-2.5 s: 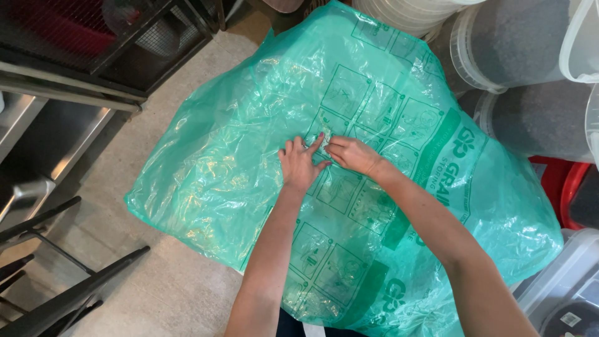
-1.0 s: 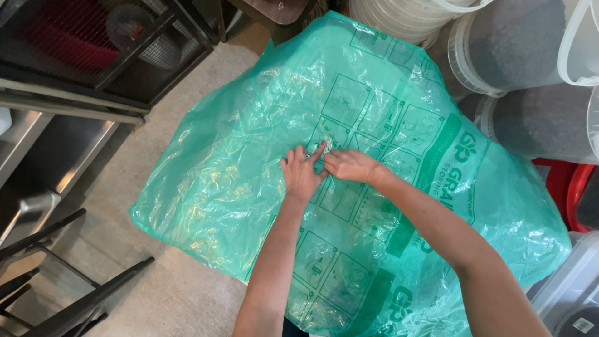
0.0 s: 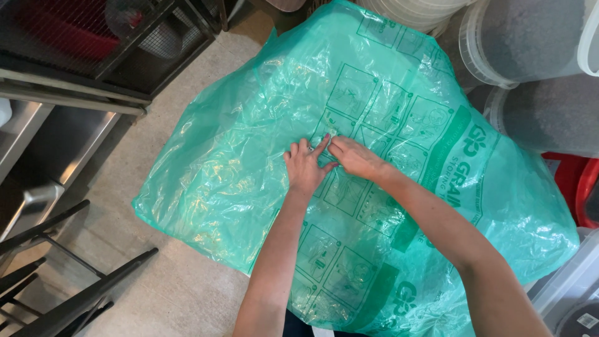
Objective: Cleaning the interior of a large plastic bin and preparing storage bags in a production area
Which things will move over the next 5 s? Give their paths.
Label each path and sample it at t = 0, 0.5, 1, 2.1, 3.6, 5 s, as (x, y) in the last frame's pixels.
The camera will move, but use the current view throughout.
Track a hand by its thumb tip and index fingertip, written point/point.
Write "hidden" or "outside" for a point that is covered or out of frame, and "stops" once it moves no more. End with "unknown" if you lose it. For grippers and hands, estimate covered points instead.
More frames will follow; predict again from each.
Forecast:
small white label scraps: (332, 136) (336, 129) (340, 122) (325, 150) hidden hidden
left hand: (335, 166)/(329, 139) (335, 166)/(327, 138) (336, 165)/(328, 136) (311, 159)/(310, 142) (336, 156)/(322, 141) (338, 155)/(323, 135)
right hand: (335, 154)/(334, 154) (336, 148)/(335, 150) (338, 121)/(339, 120) (331, 150)/(328, 149) (337, 150)/(337, 149) (333, 148)/(339, 151)

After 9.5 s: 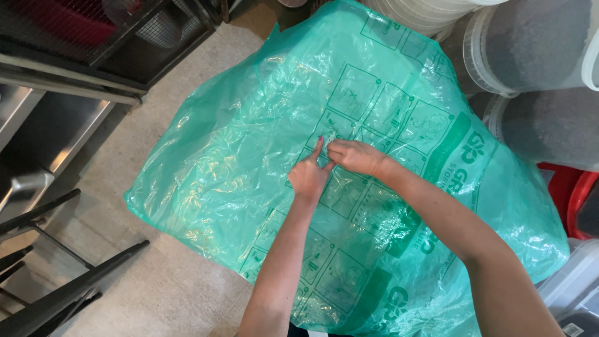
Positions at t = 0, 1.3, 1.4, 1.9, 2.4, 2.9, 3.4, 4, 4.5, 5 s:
small white label scraps: hidden hidden hidden hidden hidden hidden hidden hidden (327, 177) (330, 233)
left hand: (337, 161)/(323, 139) (340, 161)/(323, 139) (339, 161)/(323, 139) (338, 161)/(323, 139) (338, 161)/(322, 138) (335, 161)/(321, 139) (339, 161)/(323, 139) (339, 162)/(323, 139) (314, 184)/(300, 152) (308, 249)/(303, 206)
right hand: (332, 158)/(337, 159) (329, 150)/(333, 152) (331, 157)/(332, 157) (328, 155)/(330, 153) (333, 157)/(337, 157) (331, 155)/(333, 159) (323, 147)/(326, 149) (328, 151)/(327, 153) (359, 175)/(350, 166) (329, 241)/(323, 233)

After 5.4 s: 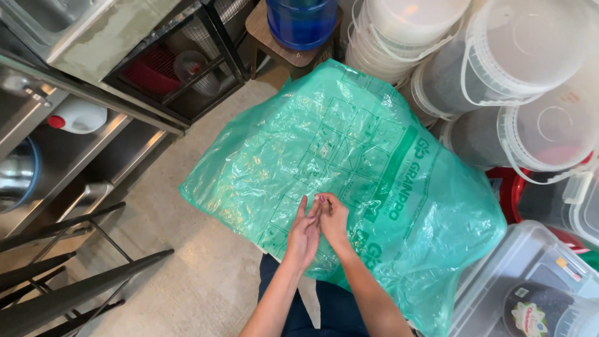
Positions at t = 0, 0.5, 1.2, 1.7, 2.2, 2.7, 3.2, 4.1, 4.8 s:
small white label scraps: (321, 199) (312, 241) (293, 322) outside outside outside outside outside outside
left hand: (316, 220)/(305, 195) (289, 254)/(292, 239) (291, 313)/(297, 287) outside outside outside outside outside outside
right hand: (323, 197)/(315, 195) (319, 221)/(320, 213) outside/(279, 322) outside outside outside outside outside outside

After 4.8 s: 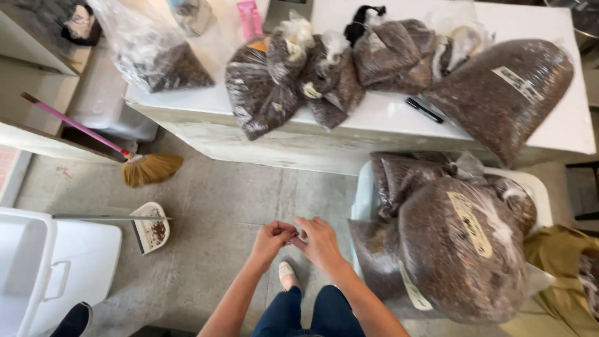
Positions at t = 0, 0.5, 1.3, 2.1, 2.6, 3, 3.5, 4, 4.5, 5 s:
left hand: (295, 234)/(296, 228) (223, 106)/(219, 101) outside (241, 127)/(258, 127) (309, 301)/(357, 307) outside outside outside outside outside
right hand: (291, 238)/(294, 225) (276, 165)/(274, 163) (217, 76)/(216, 73) (252, 151)/(253, 154) (299, 278)/(291, 305) outside outside outside outside outside

